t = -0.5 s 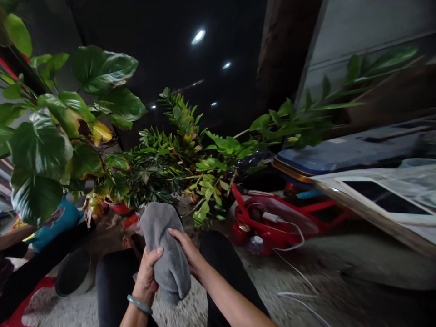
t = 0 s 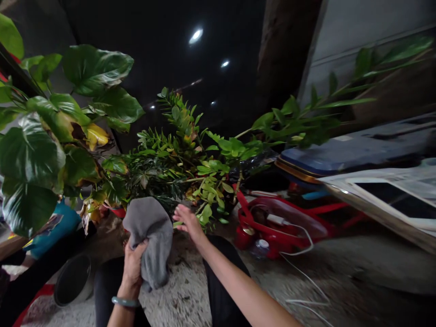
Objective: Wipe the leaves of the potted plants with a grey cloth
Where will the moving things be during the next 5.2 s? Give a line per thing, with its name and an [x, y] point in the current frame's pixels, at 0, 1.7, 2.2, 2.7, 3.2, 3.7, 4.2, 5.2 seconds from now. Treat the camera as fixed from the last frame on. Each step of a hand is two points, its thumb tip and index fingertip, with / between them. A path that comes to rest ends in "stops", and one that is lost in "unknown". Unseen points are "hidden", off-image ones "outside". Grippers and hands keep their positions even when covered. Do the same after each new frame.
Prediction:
grey cloth: [151, 238] hidden [163, 210] [159, 200] [164, 218] [156, 233] [151, 240] [147, 239]

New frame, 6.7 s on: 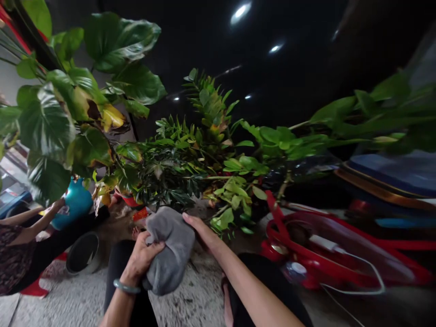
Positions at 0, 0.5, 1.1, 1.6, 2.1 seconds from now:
grey cloth: [169, 249] [169, 269] [169, 237] [164, 222] [157, 236]
left hand: [164, 242]/[159, 235] [164, 254]/[161, 236] [166, 219]/[164, 214] [162, 209]/[159, 204] [157, 221]/[153, 215]
right hand: [181, 213]/[177, 223] [170, 232]/[167, 232] [189, 194]/[192, 195] [190, 208]/[192, 210] [189, 205]/[191, 208]

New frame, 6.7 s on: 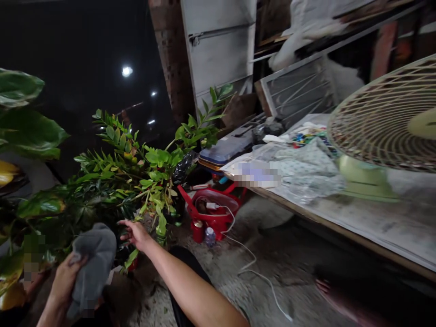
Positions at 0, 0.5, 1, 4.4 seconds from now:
grey cloth: [93, 267] [89, 258] [97, 282] hidden
left hand: [88, 255]/[83, 253] [88, 256]/[82, 260] [87, 270]/[87, 265] unknown
right hand: [120, 220]/[119, 223] [117, 234]/[122, 231] [120, 239]/[122, 234] [119, 267]/[117, 267]

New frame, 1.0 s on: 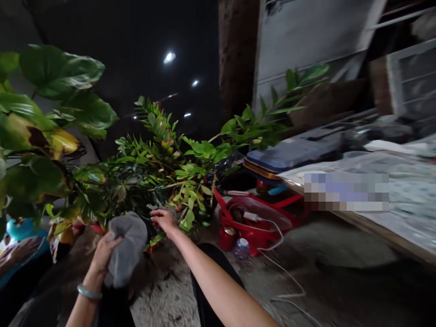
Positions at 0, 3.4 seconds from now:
right hand: [147, 219]/[149, 215] [148, 240]/[144, 241]

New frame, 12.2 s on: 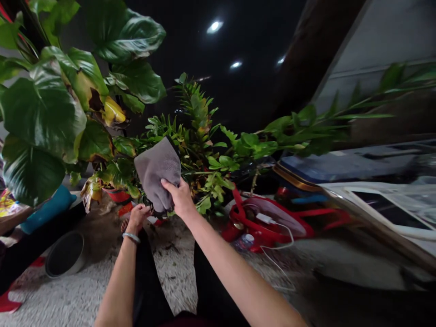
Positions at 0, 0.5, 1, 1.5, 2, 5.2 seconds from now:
grey cloth: [159, 173] [156, 167] [178, 174] [171, 175] [177, 186] [157, 187]
right hand: [161, 182]/[165, 178] [154, 184]/[160, 175] [182, 178]/[186, 175] [179, 177]/[177, 175] [182, 185]/[184, 183] [159, 194]/[162, 191]

